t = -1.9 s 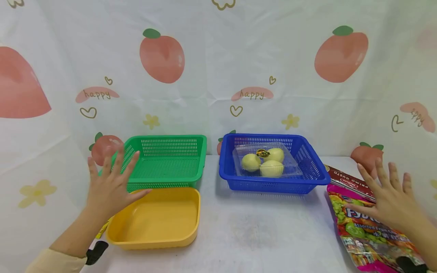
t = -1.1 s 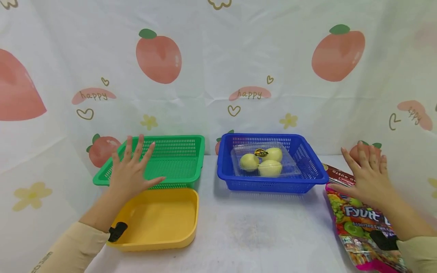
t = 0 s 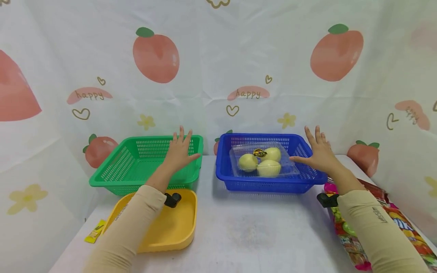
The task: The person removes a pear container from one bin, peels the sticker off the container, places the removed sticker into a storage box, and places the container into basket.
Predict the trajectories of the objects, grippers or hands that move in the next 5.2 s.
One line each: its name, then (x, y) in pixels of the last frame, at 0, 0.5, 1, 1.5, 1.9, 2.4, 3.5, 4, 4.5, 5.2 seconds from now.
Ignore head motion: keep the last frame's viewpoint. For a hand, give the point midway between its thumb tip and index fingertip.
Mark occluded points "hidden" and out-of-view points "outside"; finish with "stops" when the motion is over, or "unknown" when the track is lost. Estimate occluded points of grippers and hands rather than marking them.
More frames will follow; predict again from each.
clear plastic container of pears: (264, 161) (264, 161) (264, 161) (264, 161) (261, 160) (255, 159) (256, 159) (258, 156) (261, 151) (263, 145)
black and gold sticker: (259, 152) (259, 152) (259, 152) (259, 152) (258, 152) (253, 152) (254, 150) (256, 147) (259, 142) (262, 134)
right hand: (299, 143) (286, 137) (280, 141) (277, 150) (278, 153) (275, 154) (277, 150) (279, 146) (283, 142) (288, 135)

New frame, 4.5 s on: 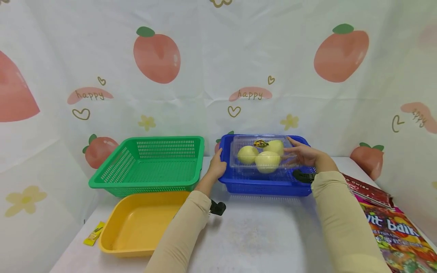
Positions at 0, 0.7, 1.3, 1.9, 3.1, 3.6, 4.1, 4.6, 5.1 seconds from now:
clear plastic container of pears: (263, 153) (266, 147) (270, 143) (276, 148) (267, 187) (264, 211) (262, 228) (259, 233) (256, 235)
black and gold sticker: (261, 143) (264, 136) (269, 131) (275, 137) (266, 173) (261, 197) (259, 213) (255, 219) (253, 222)
left hand: (220, 155) (220, 155) (220, 155) (225, 136) (225, 170) (219, 194) (217, 212) (216, 219) (214, 221)
right hand: (285, 143) (291, 137) (298, 132) (306, 137) (305, 174) (302, 198) (297, 216) (288, 226) (283, 228)

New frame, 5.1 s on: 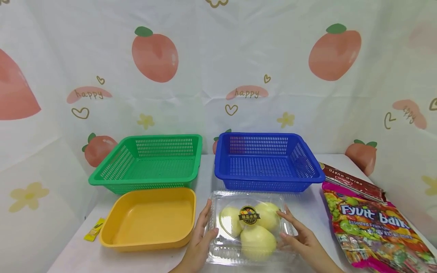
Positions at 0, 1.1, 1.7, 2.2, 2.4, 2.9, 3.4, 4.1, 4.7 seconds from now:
right hand: (278, 222) (278, 222) (280, 220) (275, 208) (266, 204) (248, 198) (238, 204) (235, 213) (241, 215)

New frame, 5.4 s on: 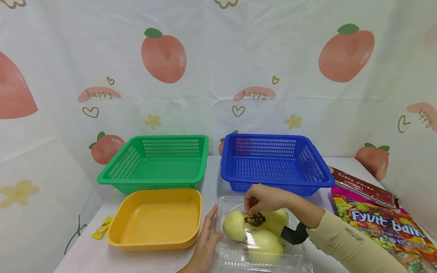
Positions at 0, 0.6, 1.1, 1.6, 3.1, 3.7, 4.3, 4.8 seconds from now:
black and gold sticker: (255, 220) (256, 220) (258, 220) (260, 220) (268, 207) (267, 219) (248, 210) (220, 202)
left hand: (218, 219) (218, 219) (218, 219) (218, 219) (218, 219) (218, 218) (181, 209) (142, 193)
right hand: (247, 217) (251, 217) (254, 216) (258, 216) (270, 204) (267, 212) (248, 204) (217, 195)

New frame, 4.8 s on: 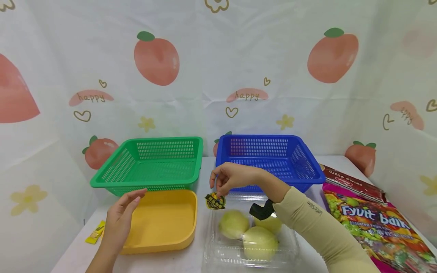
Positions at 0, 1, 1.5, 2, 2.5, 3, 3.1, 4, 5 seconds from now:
black and gold sticker: (215, 201) (182, 199) (172, 201) (164, 207) (157, 216) (157, 220) (157, 221) (156, 226) (155, 221)
left hand: (137, 194) (108, 206) (114, 209) (112, 211) stops
right hand: (213, 194) (180, 194) (169, 196) (160, 203) (152, 210) (153, 215) (152, 216) (152, 221) (155, 217)

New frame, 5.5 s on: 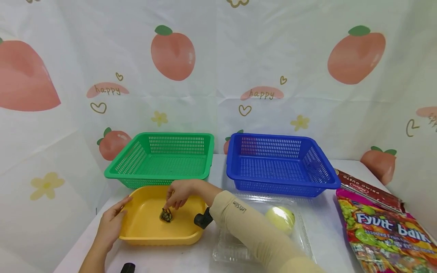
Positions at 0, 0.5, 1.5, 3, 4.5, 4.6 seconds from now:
left hand: (123, 204) (124, 196) (170, 187) (226, 214) (236, 233) (236, 234)
right hand: (163, 208) (167, 207) (242, 207) (296, 228) (290, 238) (289, 238)

